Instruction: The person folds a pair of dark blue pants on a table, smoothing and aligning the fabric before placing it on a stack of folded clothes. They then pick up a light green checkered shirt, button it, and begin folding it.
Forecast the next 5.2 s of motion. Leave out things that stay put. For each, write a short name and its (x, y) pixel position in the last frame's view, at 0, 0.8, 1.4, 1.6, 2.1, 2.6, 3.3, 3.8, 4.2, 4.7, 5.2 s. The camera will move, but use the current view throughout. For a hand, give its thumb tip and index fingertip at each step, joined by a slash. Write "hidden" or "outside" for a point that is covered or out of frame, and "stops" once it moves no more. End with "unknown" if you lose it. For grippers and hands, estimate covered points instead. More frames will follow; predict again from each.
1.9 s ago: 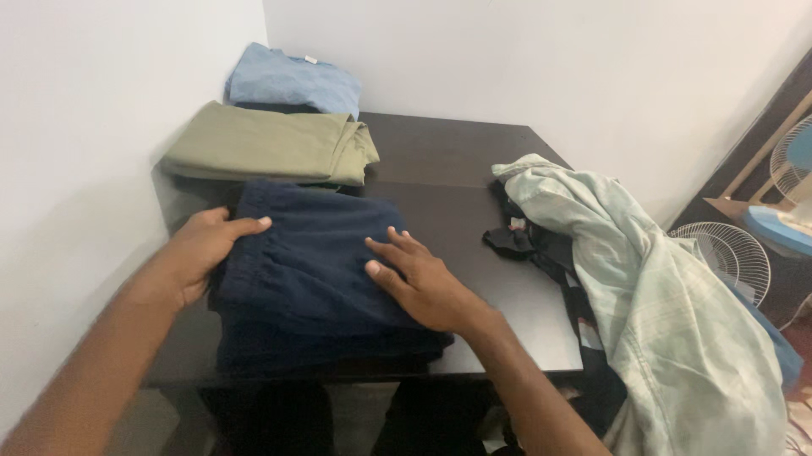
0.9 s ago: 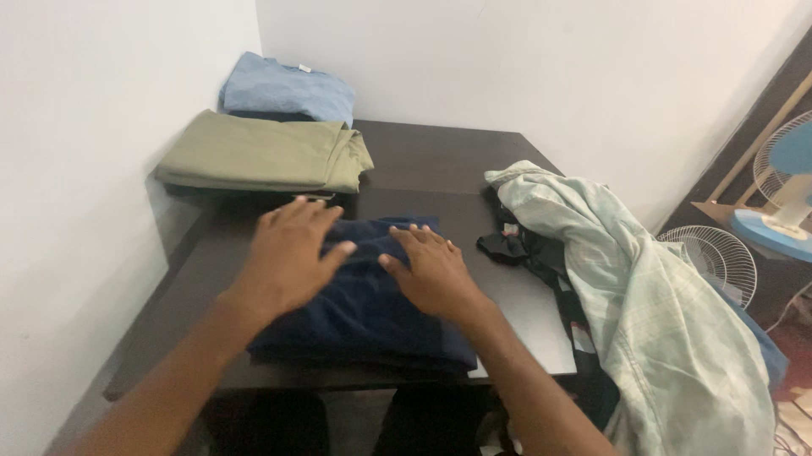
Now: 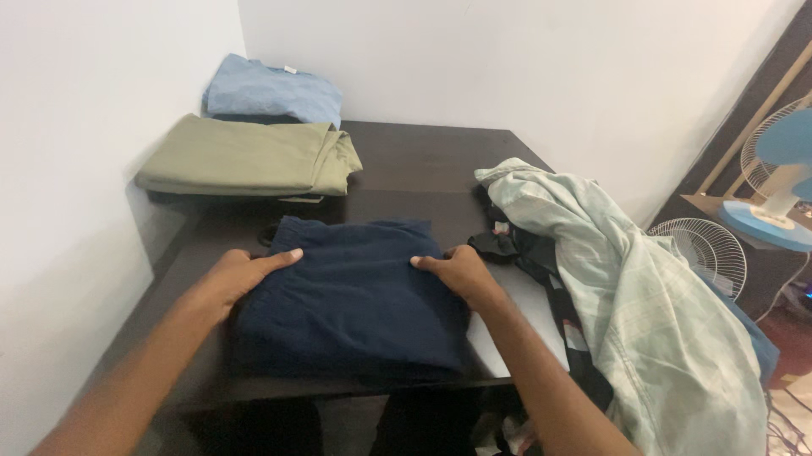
dark blue pants: (351, 298) (376, 287) (379, 284) (372, 269) (372, 268) (374, 270) (373, 271) (374, 272) (367, 275) stops
left hand: (293, 257)/(275, 279) (258, 285)/(280, 275) (309, 325)/(343, 286) (288, 296)/(325, 262) (330, 290)/(320, 251) (310, 289)/(311, 268) (307, 284)/(299, 276) (307, 280)/(306, 263) (263, 253)/(266, 243) (248, 272)/(252, 265) (342, 270)/(318, 256)
right hand: (417, 265)/(447, 263) (490, 273)/(480, 277) (400, 279)/(410, 253) (420, 257)/(417, 244) (386, 325)/(410, 271) (443, 337)/(442, 312) (451, 307)/(454, 296) (437, 322)/(438, 306) (440, 350)/(429, 327) (437, 376)/(418, 346) (387, 289)/(394, 256)

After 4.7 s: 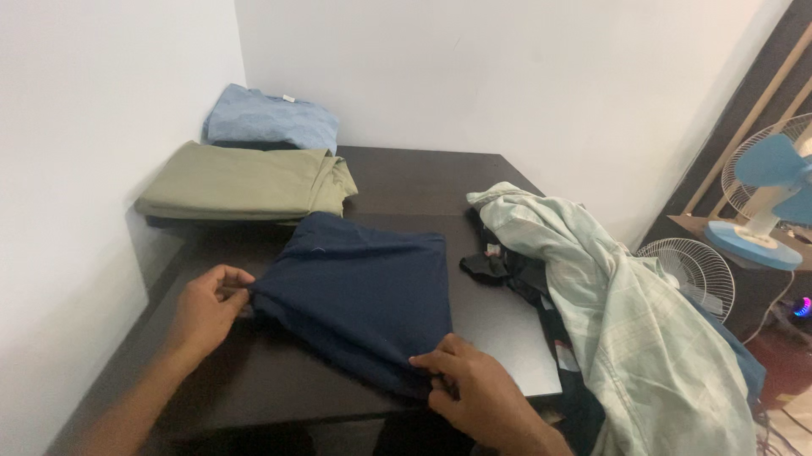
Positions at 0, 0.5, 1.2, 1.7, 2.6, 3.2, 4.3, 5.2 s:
dark blue pants: (359, 299) (362, 300) (360, 305) (351, 313) (336, 333) (342, 333) (344, 324) (333, 326)
left hand: (246, 292)/(251, 285) (339, 289)/(316, 276) (303, 270)/(310, 241) (373, 313)/(343, 273) (371, 298)/(347, 254) (366, 293)/(355, 257) (290, 239)/(289, 249) (349, 307)/(330, 263)
right hand: (433, 396)/(414, 366) (383, 308)/(390, 276) (246, 438)/(278, 365) (387, 300)/(399, 269) (422, 258)/(427, 267) (436, 250)/(441, 245) (443, 250)/(440, 243) (352, 301)/(373, 274)

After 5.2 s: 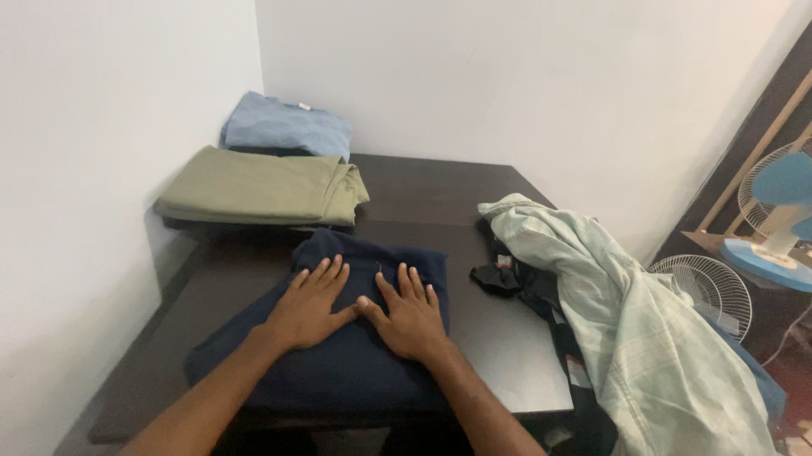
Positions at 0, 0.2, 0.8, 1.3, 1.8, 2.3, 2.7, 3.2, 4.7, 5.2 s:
dark blue pants: (345, 332) (353, 332) (343, 331) (347, 333) (345, 333) (346, 334) (353, 325) (354, 293) (360, 321) (358, 328)
left hand: (361, 313)/(343, 269) (339, 300)/(316, 261) (360, 324)/(349, 286) (361, 327)/(349, 291) (297, 357)/(280, 309) (273, 441)/(281, 351) (245, 385)/(268, 353) (230, 174)/(224, 150) (360, 402)/(343, 331) (353, 429)/(348, 334)
right hand: (364, 308)/(385, 281) (392, 304)/(421, 274) (367, 322)/(381, 292) (388, 327)/(401, 293) (379, 376)/(407, 329) (391, 431)/(362, 368) (428, 368)/(407, 324) (482, 191)/(493, 173) (362, 346)/(378, 314) (363, 363)/(379, 332)

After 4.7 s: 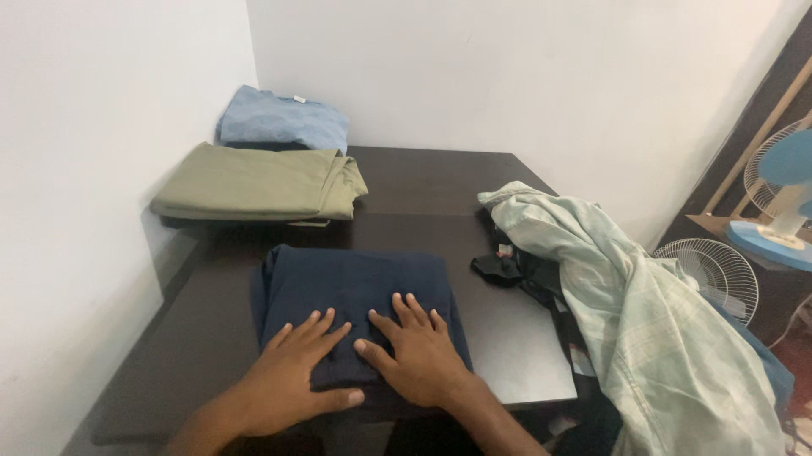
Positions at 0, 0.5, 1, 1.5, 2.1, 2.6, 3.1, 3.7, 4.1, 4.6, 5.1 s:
dark blue pants: (358, 319) (356, 326) (353, 298) (351, 288) (324, 291) (325, 284) (331, 265) (283, 213) (271, 153) (281, 155) (276, 162)
left hand: (360, 401)/(342, 330) (354, 428)/(346, 333) (336, 368)/(333, 299) (346, 348)/(349, 298) (238, 285)/(195, 275) (281, 287)/(274, 307) (278, 257)/(260, 266) (220, 180)/(214, 202) (190, 112)/(186, 136) (247, 143)/(231, 146) (235, 144)/(221, 128)
right hand: (360, 345)/(376, 312) (361, 362)/(378, 330) (367, 323)/(379, 295) (393, 280)/(399, 273) (398, 278)/(394, 302) (399, 229)/(425, 232) (367, 218)/(382, 234) (360, 187)/(356, 202) (367, 131)/(365, 105) (329, 154)/(342, 161) (320, 152)/(341, 128)

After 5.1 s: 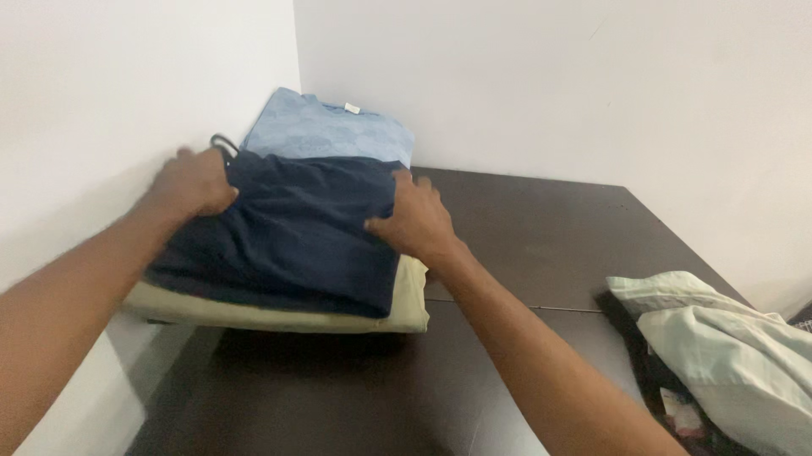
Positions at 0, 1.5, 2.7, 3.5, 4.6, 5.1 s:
dark blue pants: (292, 233) (294, 245) (329, 231) stops
light green checkered shirt: (730, 357) (730, 357) (730, 357) outside outside outside
left hand: (235, 191)/(217, 164) (285, 233)/(264, 199) (521, 341)/(514, 318) (709, 403)/(698, 376) (672, 371)/(680, 364) outside/(719, 388)
right hand: (363, 224)/(399, 180) (322, 232)/(359, 202) (549, 368)/(552, 322) (751, 378)/(779, 356) (790, 426)/(794, 407) outside

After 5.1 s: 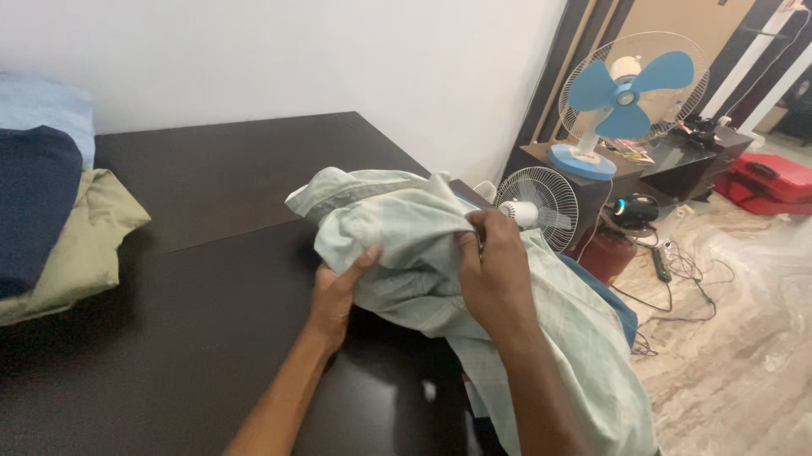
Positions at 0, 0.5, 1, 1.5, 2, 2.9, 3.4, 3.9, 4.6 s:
light green checkered shirt: (495, 298) (511, 329) (454, 357) (336, 397) outside (196, 322) (215, 380) (212, 334) (175, 297)
left hand: (373, 256)/(366, 236) (373, 258)/(397, 253) (204, 250)/(279, 244) (57, 274)/(116, 271) outside/(42, 360) outside (31, 435)/(6, 396) outside outside
right hand: (464, 225)/(468, 211) (386, 331)/(404, 284) outside/(484, 433) outside outside/(101, 354) (196, 157)/(215, 26) outside/(278, 364) (390, 181)/(399, 117) outside

